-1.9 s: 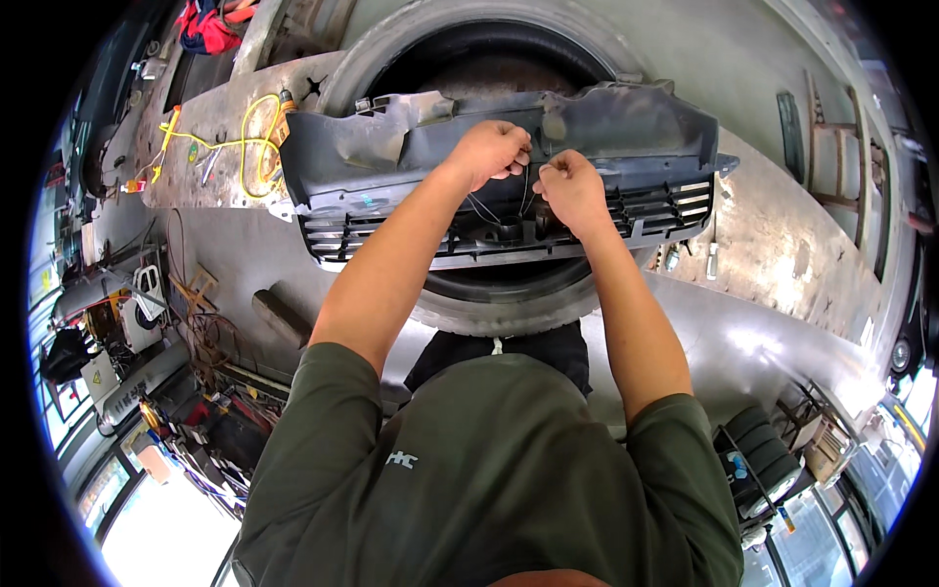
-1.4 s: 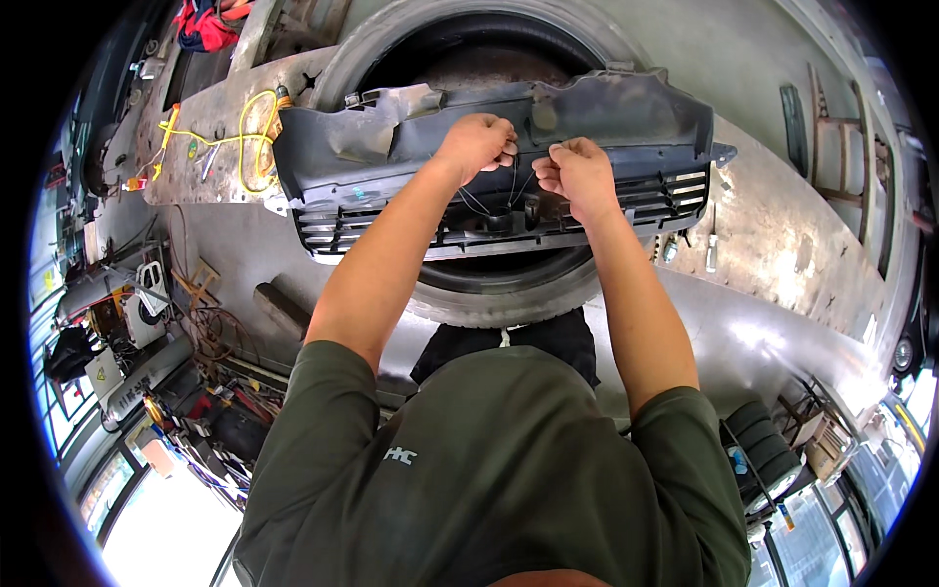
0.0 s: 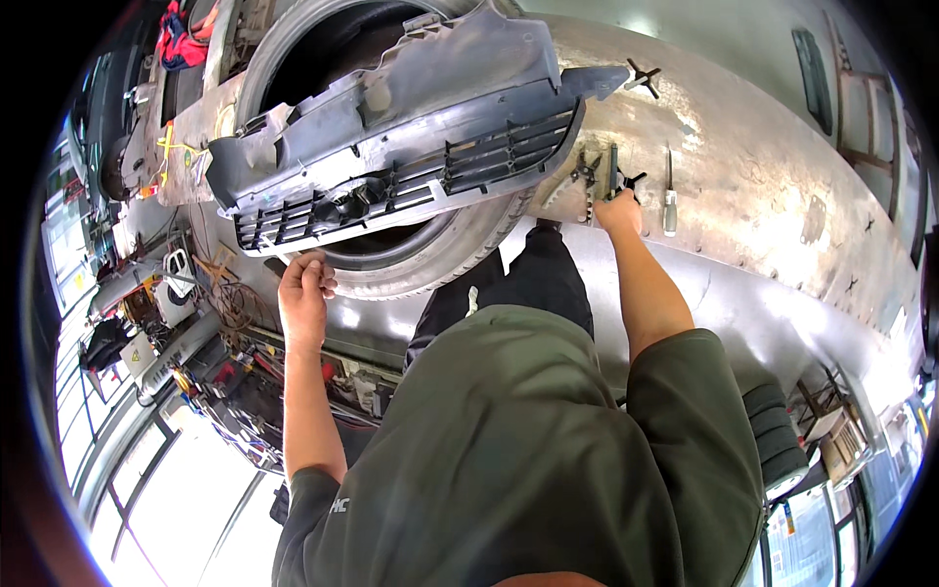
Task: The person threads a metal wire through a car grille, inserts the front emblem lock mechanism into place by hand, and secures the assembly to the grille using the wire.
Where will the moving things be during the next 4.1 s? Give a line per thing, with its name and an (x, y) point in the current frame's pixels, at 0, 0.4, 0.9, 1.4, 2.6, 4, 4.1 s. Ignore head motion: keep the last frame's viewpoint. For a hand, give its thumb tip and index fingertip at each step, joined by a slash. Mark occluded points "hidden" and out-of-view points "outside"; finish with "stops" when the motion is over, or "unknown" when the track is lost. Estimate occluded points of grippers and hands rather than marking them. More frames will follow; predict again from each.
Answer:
metal lock cylinder with dark rod: (613, 179) (626, 195) (558, 208) (307, 189) (329, 182) stops
left hand: (313, 261)/(324, 257) (329, 259)/(340, 253) (383, 272)/(396, 262) (345, 286)/(359, 284) (352, 229)/(378, 216) (323, 254)/(344, 251) (319, 243)/(338, 239)
right hand: (600, 204)/(625, 198) (627, 195)/(624, 200) (598, 222)/(566, 191) (331, 180)/(344, 174) (355, 193)/(386, 177) (350, 179)/(375, 175) (352, 178)/(376, 174)

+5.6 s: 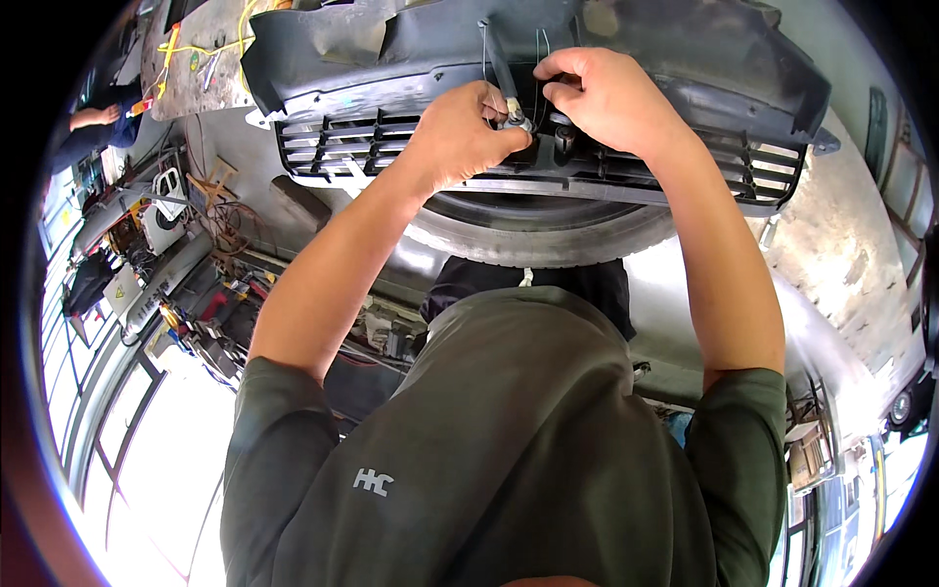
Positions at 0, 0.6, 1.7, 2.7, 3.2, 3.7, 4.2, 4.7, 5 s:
metal lock cylinder with dark rod: (512, 107) (510, 108) (517, 104) (529, 101) (532, 98) (529, 99) (528, 98) (529, 99) (523, 103)
thin metal wire: (538, 95) (535, 92) (545, 77) (530, 57) (527, 59) (532, 65) (540, 76) (555, 83) (552, 103)
left hand: (523, 140)/(493, 113) (520, 137)/(495, 115) (524, 138)/(513, 120) (530, 134)/(520, 113) (531, 133)/(520, 113) (528, 132)/(517, 109) (527, 134)/(516, 111) (534, 117)/(516, 109) (525, 107)/(507, 112)
right hand: (553, 90)/(548, 77) (546, 97)/(555, 87) (542, 99)/(556, 87) (511, 15)/(530, 10) (511, 13)/(532, 12) (518, 28)/(535, 16) (532, 33)/(550, 23) (547, 90)/(575, 76) (549, 88)/(551, 82)

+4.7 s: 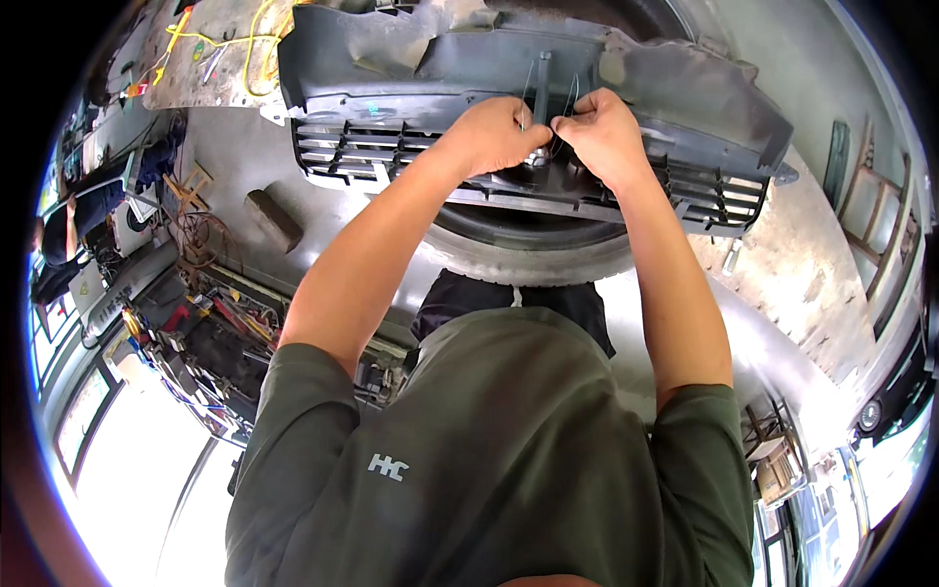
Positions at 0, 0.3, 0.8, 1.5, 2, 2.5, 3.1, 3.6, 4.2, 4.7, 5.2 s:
black plastic car grille: (537, 112) (537, 112) (537, 112) (537, 112) (537, 112) (490, 98) (526, 74) (538, 77) (545, 80) stops
metal lock cylinder with dark rod: (538, 129) (533, 133) (523, 132) (526, 134) (528, 130) (517, 126) (528, 100) (535, 117) (541, 124) (537, 122) (537, 116)
thin metal wire: (563, 117) (561, 134) (561, 135) (563, 143) (571, 136) stops
left hand: (543, 146)/(524, 138) (536, 136)/(516, 139) (529, 136)/(504, 144) (534, 141)/(512, 145) (532, 146)/(515, 147) (533, 123)/(514, 116) (534, 103)/(524, 102) (542, 137)/(539, 107) (521, 176)/(526, 73) (511, 172)/(544, 86) (509, 163)/(544, 86)
right hand: (555, 123)/(577, 113) (561, 121)/(562, 116) (575, 111)/(567, 110) (578, 119)/(569, 119) (612, 246)/(600, 225) (551, 179)/(549, 158) (567, 178)/(566, 153) (583, 176)/(585, 150) stops

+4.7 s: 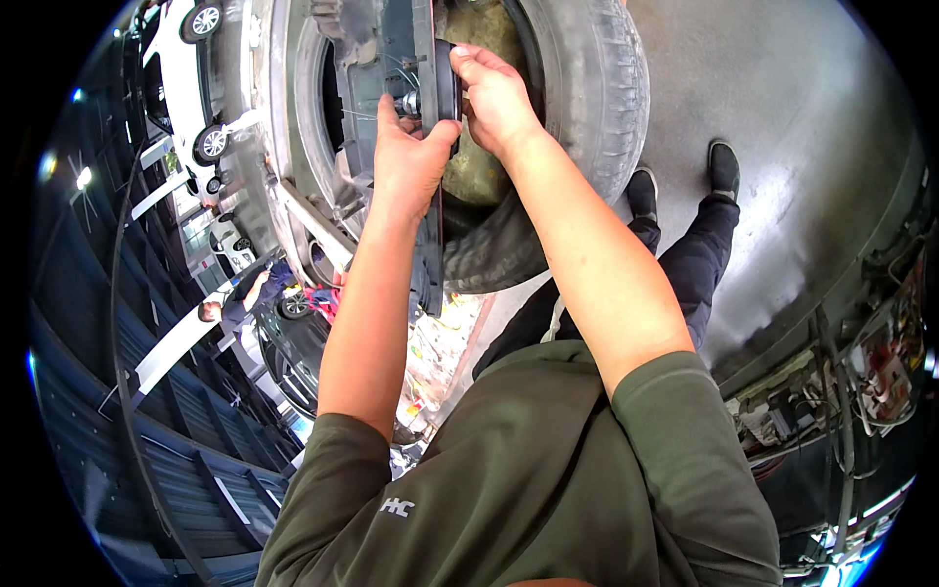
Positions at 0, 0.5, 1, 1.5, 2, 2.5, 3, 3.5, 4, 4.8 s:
black plastic car grille: (399, 91) (397, 94) (380, 98) (370, 98) (367, 96) (370, 97) (400, 101) (416, 110) (409, 90) (414, 83)
oval Ford emblem: (456, 91) (453, 89) (427, 104) (425, 105) (427, 102) (424, 102) hidden hidden hidden (469, 62)
left hand: (458, 122)/(387, 100) (452, 124)/(391, 99) (409, 133)/(378, 105) (390, 132)/(386, 103) (386, 142)/(385, 114) (400, 134)/(392, 106) (458, 143)/(389, 105) (475, 153)/(403, 100) (472, 126)/(394, 57) (453, 134)/(392, 57)
right hand: (453, 47)/(444, 47) (452, 47)/(443, 47) (421, 61)/(416, 56) (393, 76)/(401, 63) (387, 86)/(401, 66) (394, 90)/(410, 60) (465, 74)/(464, 54) (506, 43)/(480, 50) (501, 67)/(474, 78) (476, 105)/(467, 71)

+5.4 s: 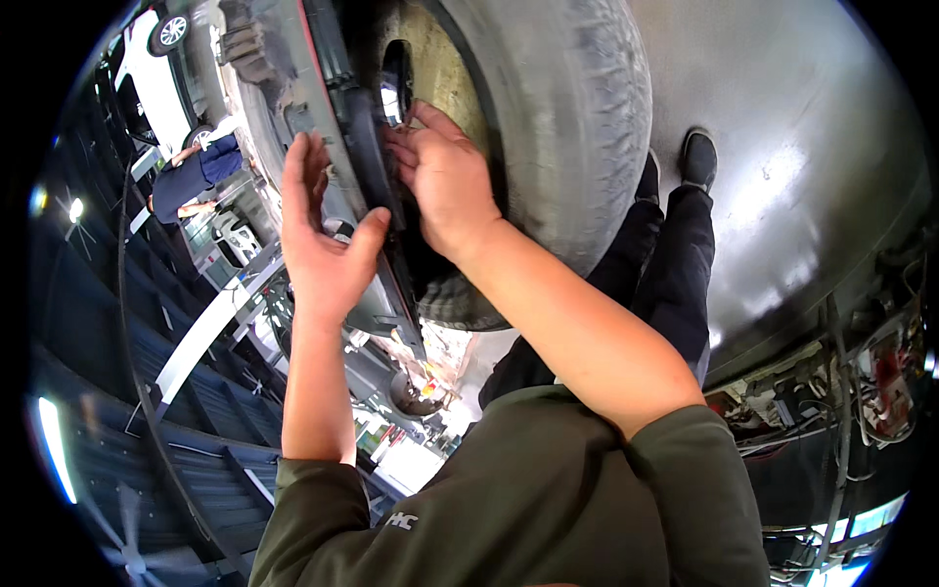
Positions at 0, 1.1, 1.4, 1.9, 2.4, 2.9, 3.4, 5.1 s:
black plastic car grille: (335, 139) (332, 143) (332, 142) (328, 145) (318, 148) (317, 156) (350, 143) (353, 136)
oval Ford emblem: (396, 82) (384, 120) stops
left hand: (378, 210)/(306, 138) (312, 159)/(353, 151) (325, 153)/(359, 148) (324, 159)/(349, 149) (318, 162)/(353, 162) (322, 169)/(359, 164) (353, 146)/(377, 156) (351, 151)/(375, 157)
right hand: (413, 132)/(407, 103) (392, 173)/(378, 130) (382, 198)/(371, 142) (368, 210)/(373, 143) (363, 217)/(367, 153) (364, 224)/(369, 157) (384, 211)/(386, 142) (407, 190)/(397, 135)

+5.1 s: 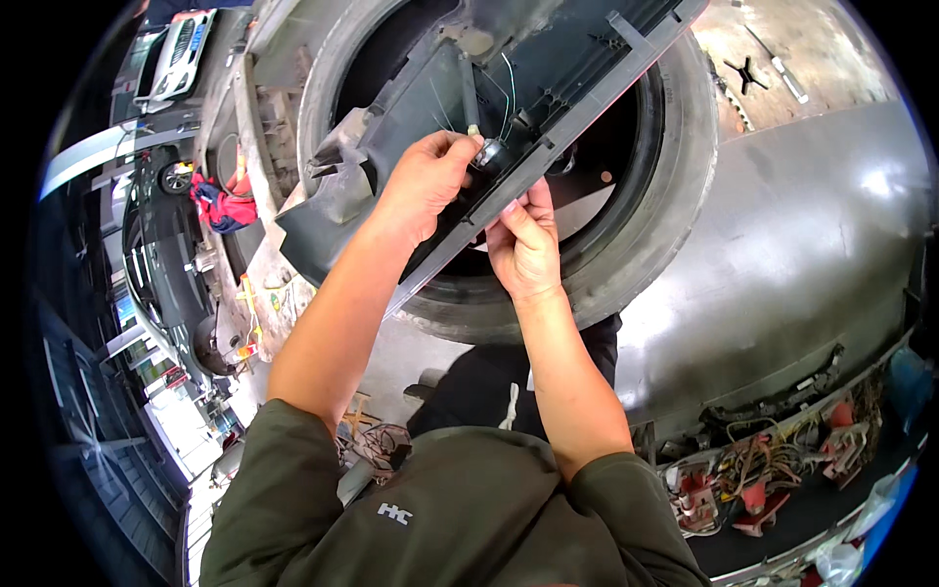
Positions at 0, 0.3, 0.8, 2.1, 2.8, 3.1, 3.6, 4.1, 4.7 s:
black plastic car grille: (491, 125) (486, 126) (487, 130) (451, 127) (416, 124) (423, 130) (491, 129) (481, 140) (492, 151)
metal lock cylinder with dark rod: (475, 135) (471, 136) (475, 136) hidden (459, 161) (469, 166) (483, 153) (499, 148) (500, 153)
thin metal wire: (508, 106) (508, 106) (508, 106) (508, 106) (508, 106) (508, 106) (508, 106) (519, 120) (519, 132)
left hand: (483, 134)/(481, 151) (473, 135)/(468, 146) (487, 198)/(477, 138) (458, 210)/(450, 121) (439, 211)/(426, 121) (451, 215)/(434, 122) (490, 233)/(484, 141) (523, 240)/(500, 164) (526, 246)/(503, 173)
right hand: (502, 202)/(518, 156) (505, 198)/(517, 160) (496, 202)/(514, 153) (479, 212)/(497, 138) (453, 204)/(478, 143) (473, 201)/(483, 148) (519, 239)/(520, 195) (531, 100)/(530, 87) (516, 104)/(517, 101)

